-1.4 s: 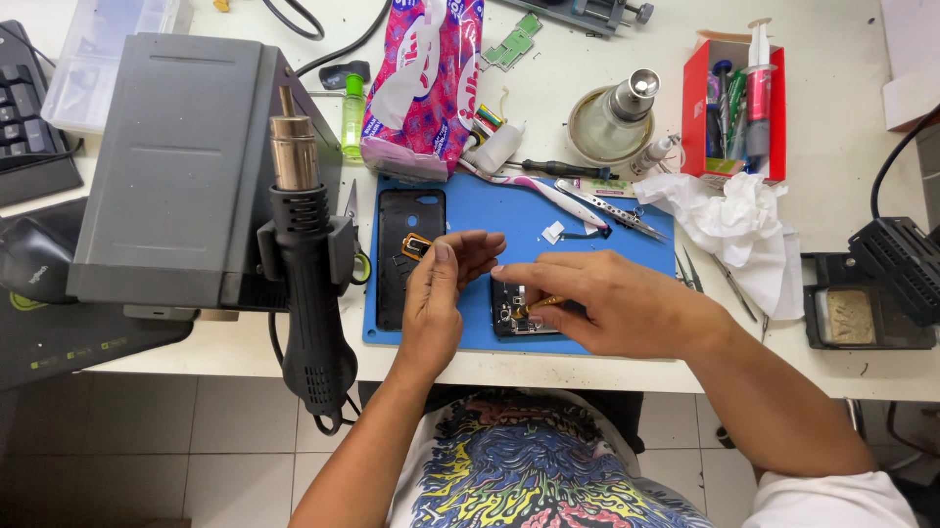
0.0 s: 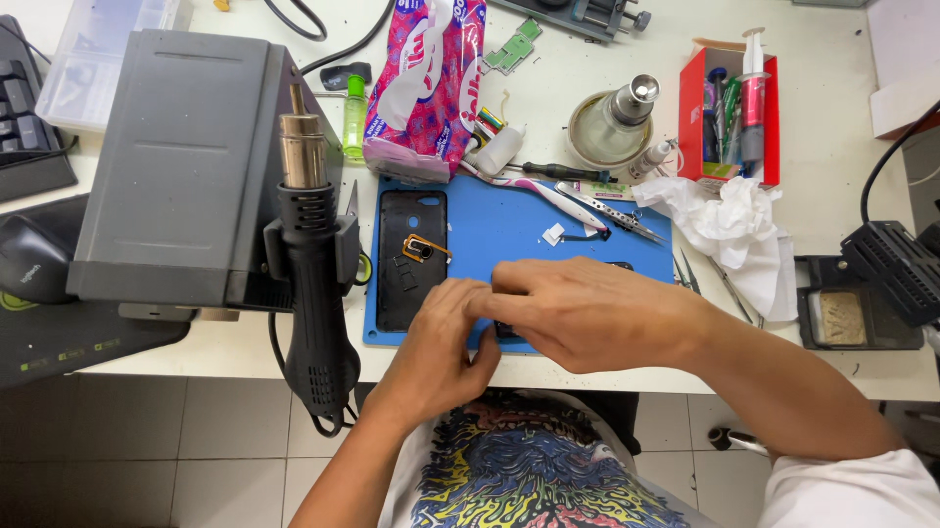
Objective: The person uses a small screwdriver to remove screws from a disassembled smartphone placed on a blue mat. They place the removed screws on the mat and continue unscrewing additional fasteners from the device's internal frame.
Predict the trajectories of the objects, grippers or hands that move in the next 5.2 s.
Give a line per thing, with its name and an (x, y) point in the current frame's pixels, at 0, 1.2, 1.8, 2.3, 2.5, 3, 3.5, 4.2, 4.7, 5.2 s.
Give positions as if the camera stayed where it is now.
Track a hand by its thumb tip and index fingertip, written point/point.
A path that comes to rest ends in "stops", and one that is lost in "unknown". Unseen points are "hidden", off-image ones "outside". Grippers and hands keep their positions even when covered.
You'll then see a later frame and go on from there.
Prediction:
small gold screwdriver: hidden hidden hidden (552, 276) (576, 274) (576, 264) (576, 267) (588, 263) stops
left hand: (489, 320)/(504, 309) (517, 349)/(510, 294) (519, 328)/(512, 253) (511, 329)/(505, 257) (504, 306)/(519, 272) (517, 288)/(520, 273) (526, 280)/(535, 272) (508, 260)/(516, 266) (494, 257)/(514, 279) (495, 257)/(512, 283)
right hand: (510, 324)/(488, 314) (500, 324)/(488, 317) (515, 310)/(493, 301) (544, 289)/(513, 260) (569, 282)/(553, 242) (571, 271)/(566, 230) (568, 273)/(561, 237) (579, 267)/(577, 237) (589, 271)/(594, 246) (588, 271)/(588, 243)

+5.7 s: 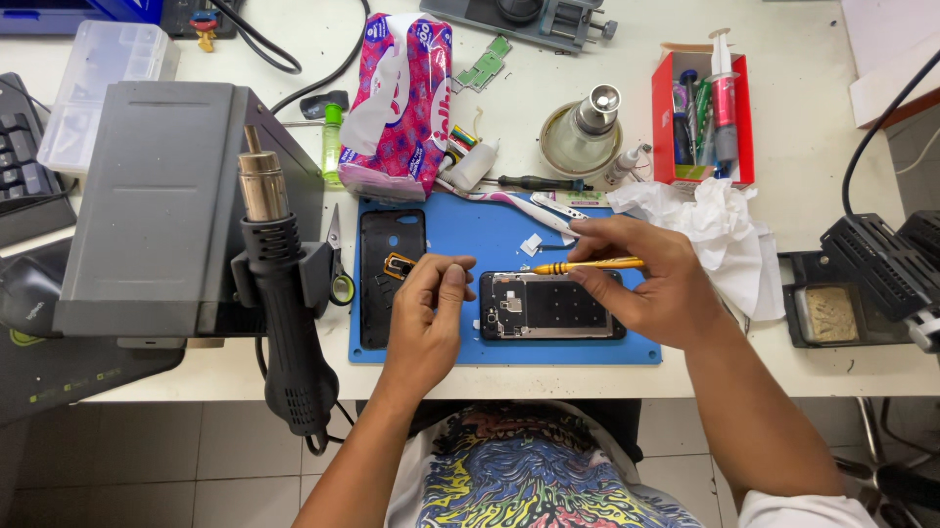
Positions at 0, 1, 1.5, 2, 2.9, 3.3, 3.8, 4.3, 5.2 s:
small gold screwdriver: (582, 265) (543, 269) hidden hidden hidden hidden hidden (539, 250) (591, 242)
left hand: (453, 266)/(478, 274) (478, 287)/(489, 272) (465, 289)/(479, 256) (465, 289)/(467, 251) (472, 289)/(464, 253) (476, 290)/(468, 256) (472, 292)/(468, 258) (473, 297)/(474, 261) (495, 261)/(493, 278)
right hand: (578, 271)/(574, 231) (548, 271)/(514, 235) (523, 273)/(484, 245) (517, 270)/(477, 245) (520, 268)/(475, 240) (523, 270)/(466, 233) (521, 271)/(459, 231) (528, 264)/(483, 216) (588, 245)/(598, 179)

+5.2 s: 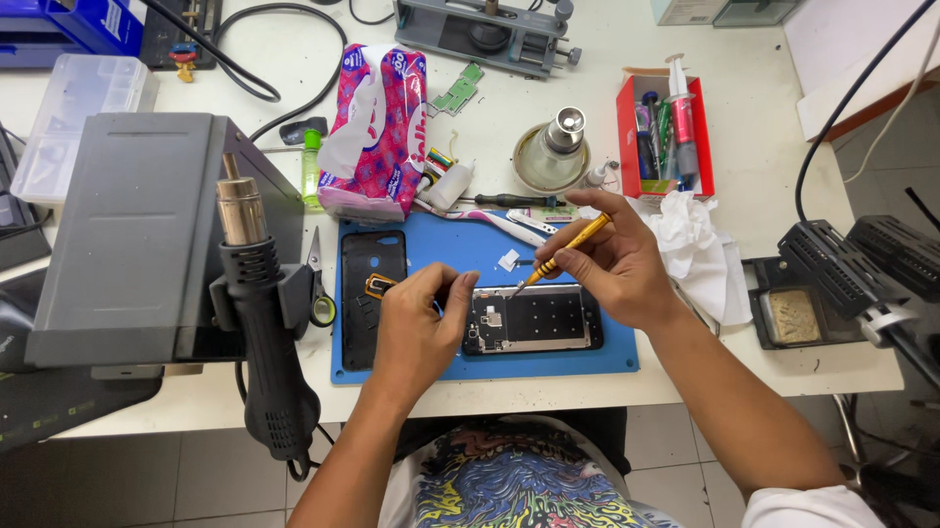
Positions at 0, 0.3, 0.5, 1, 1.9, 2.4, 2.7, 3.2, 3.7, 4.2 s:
left hand: (471, 276)/(470, 292) (492, 254)/(504, 251) (498, 267)/(508, 252) (498, 279)/(509, 268) (502, 282)/(508, 283) (497, 274)/(503, 291) (494, 275)/(501, 287) (488, 273)/(498, 286) (477, 266)/(481, 272) (486, 275)/(491, 280)
right hand: (560, 257)/(566, 194) (564, 245)/(583, 183) (562, 249)/(581, 188) (557, 250)/(574, 191) (554, 253)/(568, 193) (549, 256)/(565, 198) (550, 256)/(565, 196) (555, 255)/(572, 195) (564, 251)/(586, 192) (570, 254)/(598, 196)

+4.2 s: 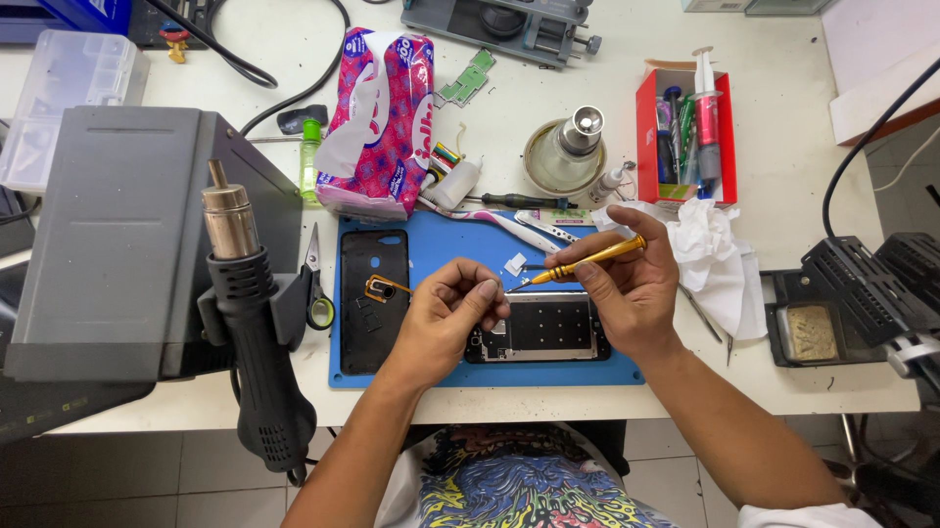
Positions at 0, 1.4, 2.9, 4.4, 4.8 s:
small gold screwdriver: (579, 264) (582, 266) (583, 271) (535, 331) (532, 332)
left hand: (492, 283)/(497, 287) (498, 290)/(505, 293) (497, 283)/(507, 305) (466, 256)/(481, 247) (473, 260)/(484, 251)
right hand: (582, 266)/(615, 206) (579, 271)/(616, 214) (581, 276)/(619, 219) (523, 337)/(511, 292) (524, 338)/(508, 294)

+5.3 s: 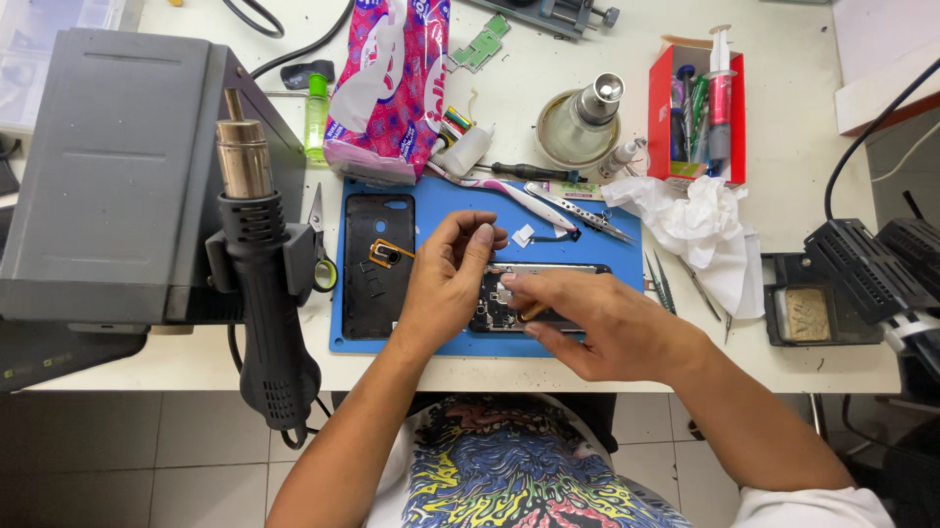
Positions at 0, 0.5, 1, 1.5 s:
left hand: (487, 230)/(499, 222) (487, 246)/(507, 234) (481, 252)/(502, 242) (492, 258)/(507, 247)
right hand: (529, 318)/(503, 288) (515, 328)/(526, 329) (511, 334)/(514, 331) (517, 325)/(510, 320)

